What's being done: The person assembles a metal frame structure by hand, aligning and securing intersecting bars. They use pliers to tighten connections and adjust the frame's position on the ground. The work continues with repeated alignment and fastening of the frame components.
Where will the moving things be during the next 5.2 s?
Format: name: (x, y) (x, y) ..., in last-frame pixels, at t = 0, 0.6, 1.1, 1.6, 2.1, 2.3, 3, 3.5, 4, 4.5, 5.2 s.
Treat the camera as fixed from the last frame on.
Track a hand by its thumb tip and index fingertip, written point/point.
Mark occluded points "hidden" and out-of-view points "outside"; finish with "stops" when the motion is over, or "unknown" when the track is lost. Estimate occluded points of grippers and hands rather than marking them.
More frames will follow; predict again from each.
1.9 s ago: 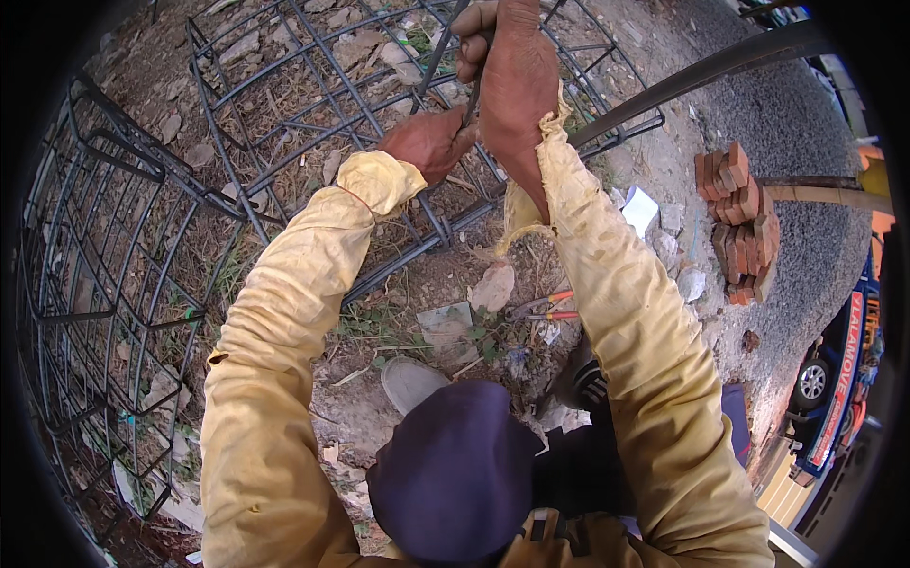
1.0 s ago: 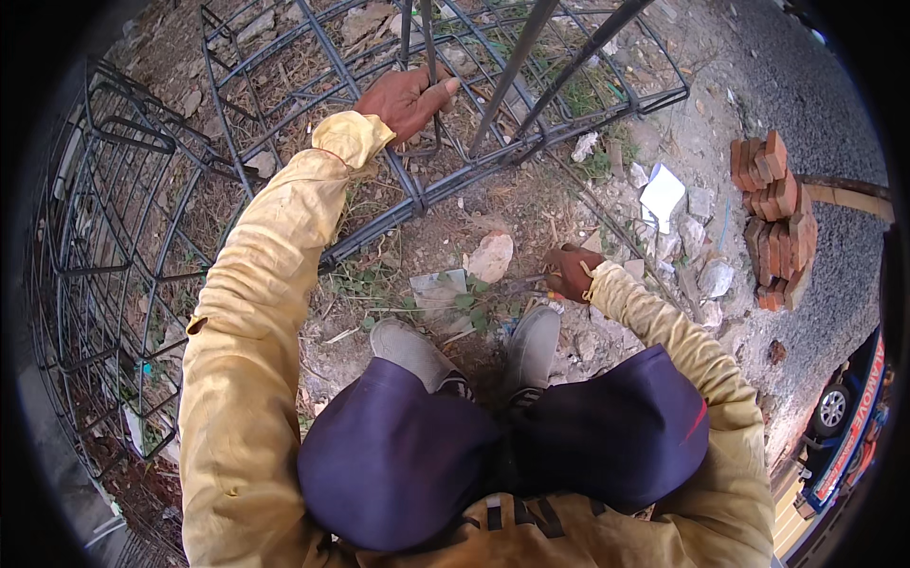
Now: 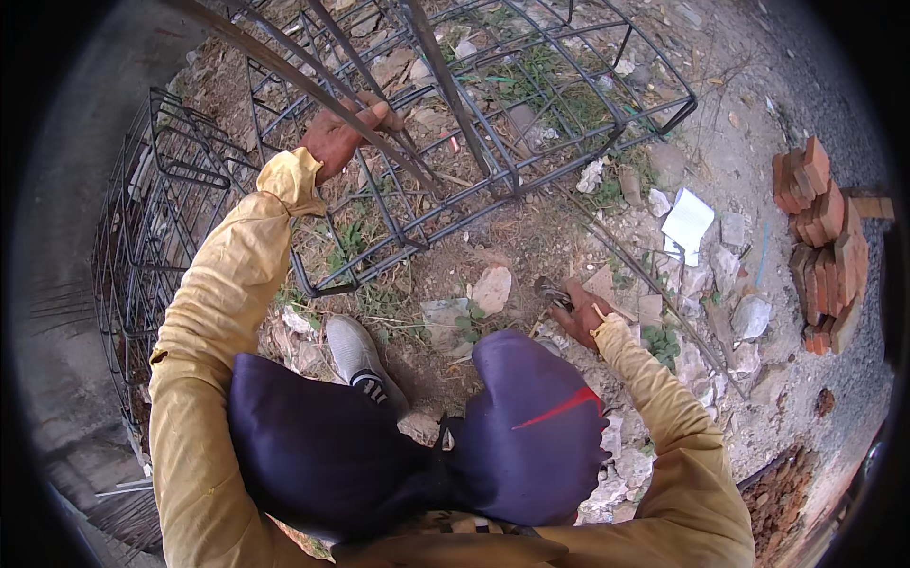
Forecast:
orange-handled pliers: (556, 295) (601, 319) (600, 322) (608, 344) stops
thin tie wire: hidden hidden hidden (717, 116) (717, 116) (717, 116) (719, 117) (698, 189) (729, 302) outside (418, 184)
long steel rebar rod: (348, 54) (271, 56) (269, 55) (270, 78) (263, 88) (358, 119) (350, 119) (244, 78) (247, 16) (326, 1) outside
left hand: (383, 105)/(393, 119) (296, 55)/(307, 89) (308, 56)/(307, 91) (285, 56)/(299, 96) (255, 68)/(271, 117) (270, 60)/(277, 114) (261, 65)/(276, 115) (274, 58)/(290, 104) (323, 46)/(324, 95) (332, 42)/(344, 99) (318, 65)/(356, 96)
right hand: (558, 312)/(568, 292) (593, 338)/(613, 324) (589, 341)/(614, 325) (629, 275)/(638, 274) (709, 167)/(713, 172) (708, 137)/(709, 135) (694, 147)/(698, 154) (684, 287)/(684, 290) (754, 470)/(776, 420) unknown

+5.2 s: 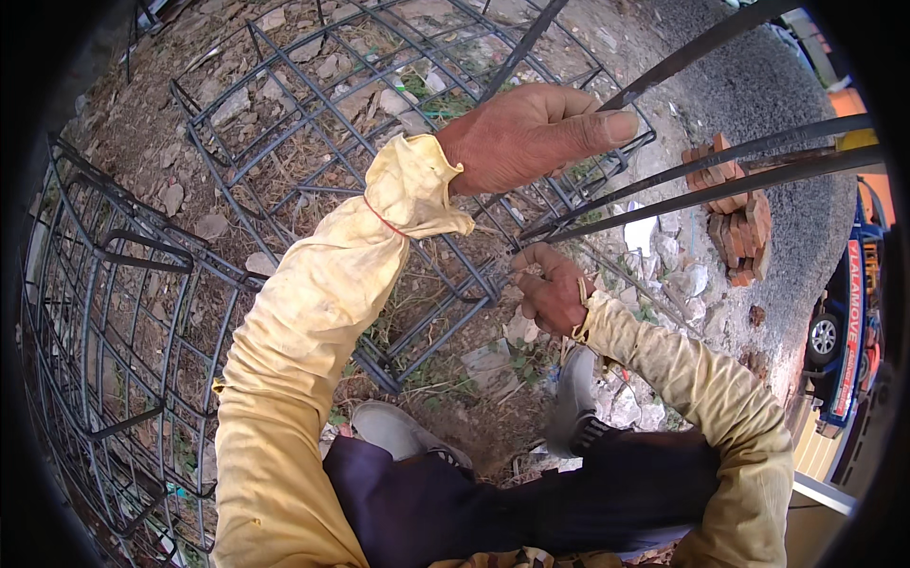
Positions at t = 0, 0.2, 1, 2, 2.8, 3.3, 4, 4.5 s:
thin tie wire: (505, 239) (497, 254) (510, 252) (485, 228) hidden hidden (495, 222) (489, 212)
long steel rebar rod: (661, 74) (656, 96) (611, 110) (556, 97) (408, 56) (454, 76) (536, 113) (513, 131)
left hand: (630, 132)/(582, 159) (625, 158)/(588, 162) (573, 193)/(539, 199) (510, 199)/(522, 201) (461, 185)/(468, 183) (474, 191)/(477, 187) (494, 206)/(493, 197) (495, 201)/(492, 194)
right hand: (523, 281)/(518, 267) (510, 283)/(507, 251) (511, 273)/(504, 265) (475, 238)/(470, 224) (411, 216)/(407, 224) (415, 211)/(415, 216) (486, 256)/(492, 240) (483, 243)/(491, 235)

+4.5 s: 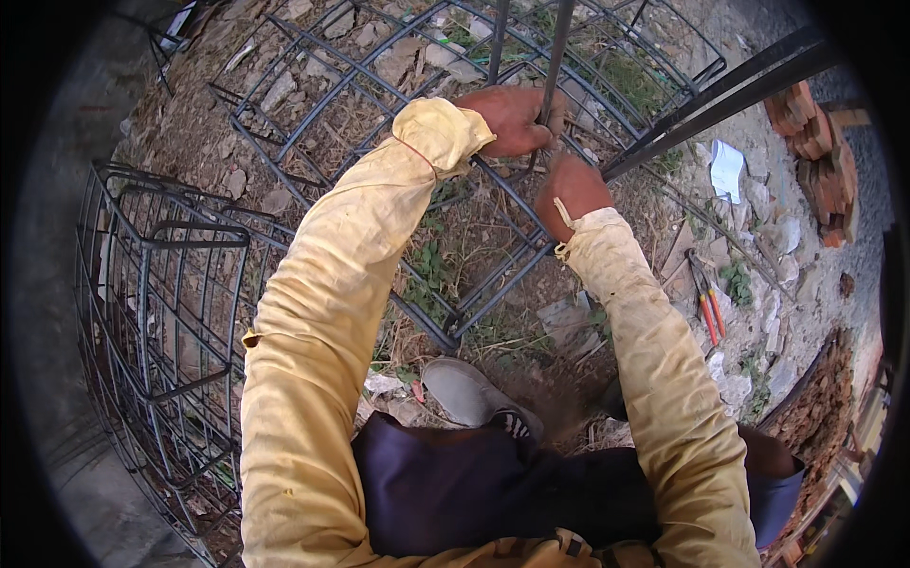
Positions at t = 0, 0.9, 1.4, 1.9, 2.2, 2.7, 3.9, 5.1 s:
thin tie wire: (550, 152) (552, 156) (552, 163) (558, 156) (557, 154) (546, 152) (541, 152) (530, 152)
long steel rebar rod: (556, 60) (555, 60) (558, 53) (566, 62) (552, 62) (556, 60) (549, 44) (561, 30)
right hand: (548, 185)/(557, 177) (551, 182)/(560, 176) (561, 205)/(565, 183) (559, 185)/(560, 172) (555, 179)/(557, 169) (550, 178)/(555, 161) (549, 179)/(547, 165) (533, 175)/(534, 172)

